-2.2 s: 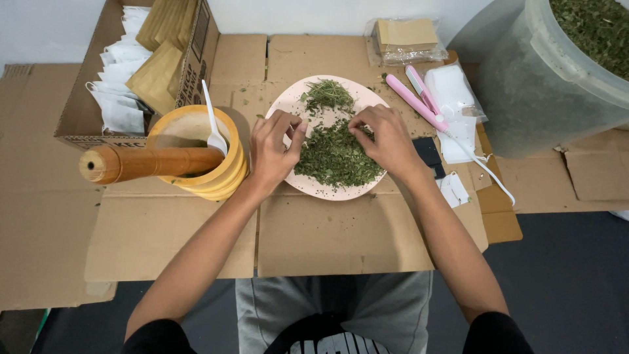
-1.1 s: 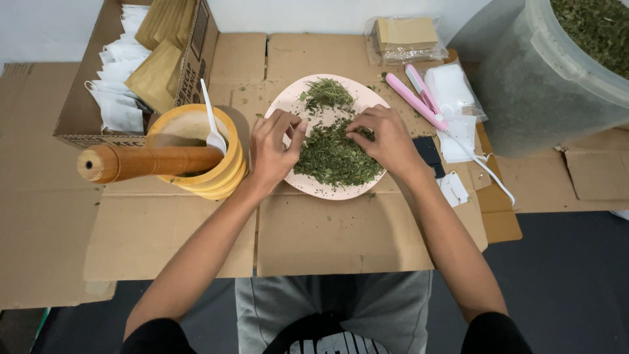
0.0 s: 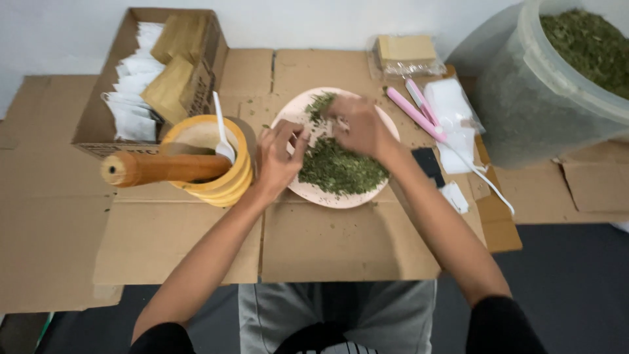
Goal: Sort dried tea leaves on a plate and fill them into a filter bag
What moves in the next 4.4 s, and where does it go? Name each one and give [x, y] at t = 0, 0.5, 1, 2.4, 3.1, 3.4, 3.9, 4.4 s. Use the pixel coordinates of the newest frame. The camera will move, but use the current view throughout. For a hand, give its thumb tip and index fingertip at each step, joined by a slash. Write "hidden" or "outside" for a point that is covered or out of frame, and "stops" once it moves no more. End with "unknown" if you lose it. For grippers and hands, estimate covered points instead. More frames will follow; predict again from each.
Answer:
right hand: [332, 131]/[327, 117] [334, 142]/[330, 140] [342, 149]/[341, 146] [357, 154]/[347, 136] [329, 172]/[326, 143] [336, 155]/[334, 148] [313, 172]/[313, 160] [300, 177]/[303, 157]

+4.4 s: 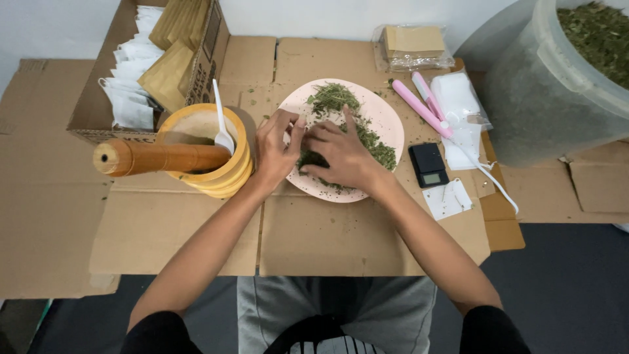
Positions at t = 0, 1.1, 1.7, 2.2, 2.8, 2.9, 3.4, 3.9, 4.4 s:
left hand: [301, 120]/[299, 126] [300, 120]/[299, 131] [302, 122]/[300, 133] [302, 121]/[302, 132] [303, 120]/[300, 133] [303, 120]/[300, 133] [304, 122]/[301, 132] [302, 121]/[303, 132] [322, 132]/[317, 135]
right hand: [300, 169]/[304, 149] [356, 145]/[351, 127] [357, 144]/[345, 130] [353, 149]/[348, 143] [393, 154]/[384, 150] [385, 164]/[375, 159] [371, 186]/[368, 194] [366, 161]/[354, 161] [359, 139]/[350, 135]

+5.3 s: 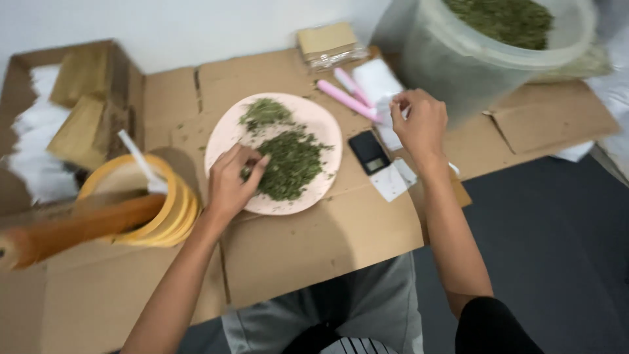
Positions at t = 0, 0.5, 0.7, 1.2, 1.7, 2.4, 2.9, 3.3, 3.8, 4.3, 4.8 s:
white filter bag: hidden [388, 116] [390, 124] [406, 122] [335, 133] [273, 148] [267, 162] [264, 166] [268, 169] [264, 168] [265, 165]
left hand: [267, 159]/[260, 160] [261, 159]/[259, 166] [266, 160]/[262, 167] [266, 157]/[264, 164] [275, 160]/[269, 143] [256, 147]/[251, 147] [276, 168]/[268, 147] [286, 184]/[261, 139] [293, 189]/[272, 138] [275, 174]/[267, 153] [262, 153]/[263, 158]
right hand: [394, 106]/[396, 104] [389, 126]/[398, 119] [392, 126]/[406, 117] [425, 112]/[425, 110] [339, 127]/[339, 122] [283, 147]/[285, 149] [271, 163]/[275, 151] [282, 155]/[286, 141] [273, 163]/[283, 148] [275, 160]/[284, 148] [272, 162]/[278, 149]

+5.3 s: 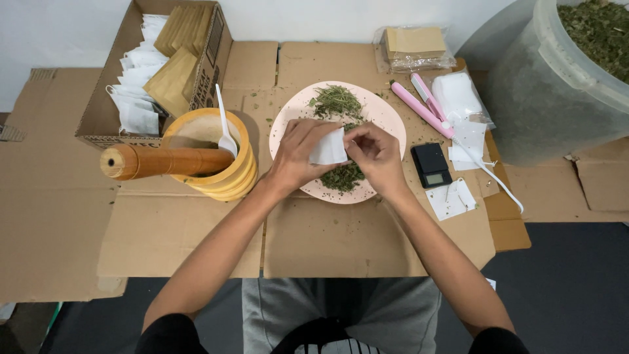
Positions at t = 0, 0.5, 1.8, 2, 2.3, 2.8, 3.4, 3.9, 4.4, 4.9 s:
white filter bag: [329, 148] [322, 154] [343, 143] [343, 140] [341, 141] [330, 141] [330, 160] [328, 149] [328, 152] [322, 143]
left hand: [345, 163]/[339, 126] [324, 141]/[333, 128] [342, 152]/[342, 141] [341, 153]/[339, 140] [334, 148]/[336, 144] [330, 143]/[329, 144] [333, 142]/[337, 145] [331, 145]/[333, 128] [340, 170]/[340, 133] [336, 157]/[331, 126]
right hand: [345, 145]/[346, 140] [340, 146]/[338, 140] [341, 143]/[348, 138] [339, 146]/[343, 137] [345, 148]/[350, 140] [341, 152]/[333, 143] [341, 156]/[340, 154] [347, 156]/[342, 163] [348, 156]/[339, 156] [358, 135]/[345, 117]

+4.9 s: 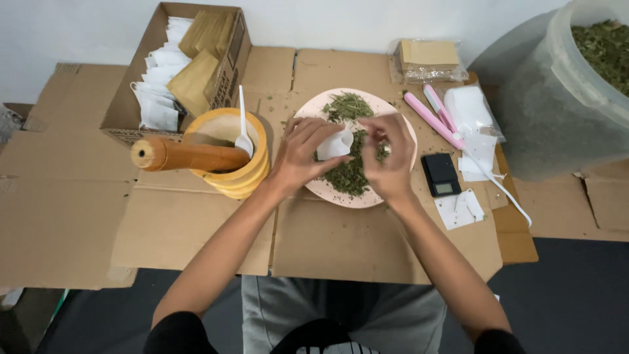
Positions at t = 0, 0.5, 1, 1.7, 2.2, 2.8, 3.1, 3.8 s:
white plastic spoon: [243, 124] [237, 123] [411, 107] [405, 127] [405, 122] [379, 123] [363, 132] [386, 138]
left hand: [348, 159]/[344, 129] [339, 154]/[333, 132] [346, 155]/[341, 125] [345, 154]/[339, 123] [351, 159]/[342, 125] [352, 160]/[344, 129] [348, 155]/[342, 126] [345, 149]/[335, 120]
right hand: [370, 138]/[359, 121] [228, 113]/[222, 111] [438, 86]/[416, 102] [427, 111]/[409, 123] [440, 100]/[418, 113] [394, 99]/[380, 118] [355, 123]/[360, 129] [403, 118]/[392, 128]

